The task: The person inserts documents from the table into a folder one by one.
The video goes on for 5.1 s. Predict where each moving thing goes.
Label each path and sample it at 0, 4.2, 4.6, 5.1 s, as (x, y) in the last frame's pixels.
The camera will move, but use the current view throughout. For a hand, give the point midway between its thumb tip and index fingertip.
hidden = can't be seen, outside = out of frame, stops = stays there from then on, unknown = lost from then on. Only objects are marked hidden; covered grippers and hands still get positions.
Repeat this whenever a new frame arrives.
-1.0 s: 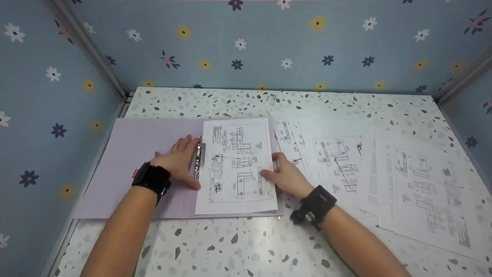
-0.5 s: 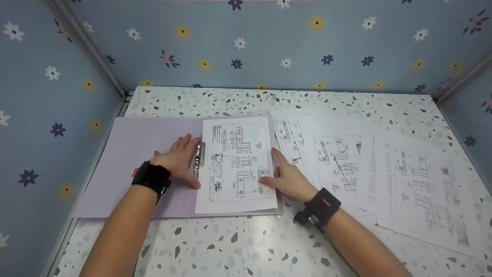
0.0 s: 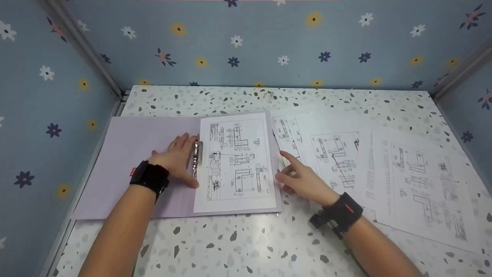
technical drawing sheet with small red marks: (423, 187) (420, 152) (364, 139) (284, 145)
right hand: (274, 160) (438, 172) (384, 154) (307, 155)

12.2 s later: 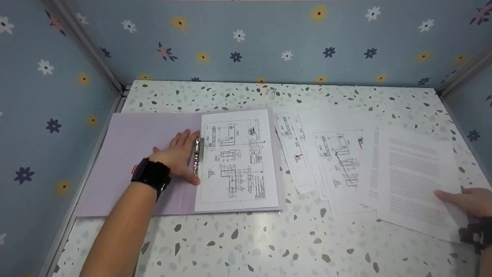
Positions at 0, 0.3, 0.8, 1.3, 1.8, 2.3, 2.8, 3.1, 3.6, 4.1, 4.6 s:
printed text sheet: hidden hidden hidden (428, 157) (391, 139) (323, 135) (261, 153) (245, 156) (240, 159) stops

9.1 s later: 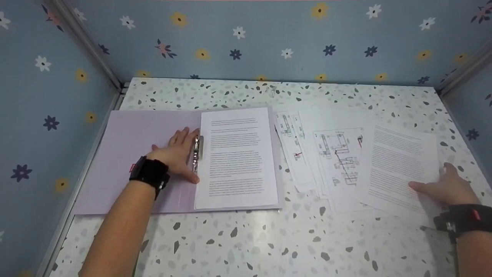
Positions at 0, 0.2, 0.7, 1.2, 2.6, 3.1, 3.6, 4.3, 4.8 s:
printed text sheet: (399, 169) (399, 169) (399, 169) (400, 172) (315, 135) (257, 149) (240, 157) (236, 157) (235, 158)
right hand: (424, 172) (423, 172) (419, 171) (425, 181) (339, 153) (283, 160) (264, 163) (259, 167) (258, 170)

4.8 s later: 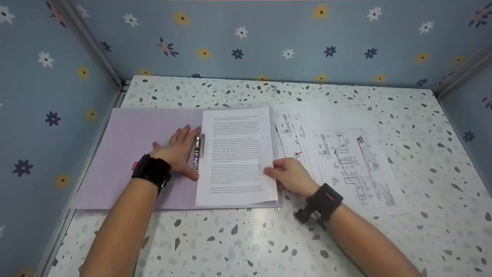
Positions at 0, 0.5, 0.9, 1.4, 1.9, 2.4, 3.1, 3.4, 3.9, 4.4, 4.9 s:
right hand: (259, 168) (259, 169) (259, 167) (270, 160) (311, 153) (371, 153) (372, 158) (371, 158) (371, 157) (372, 156) (383, 158)

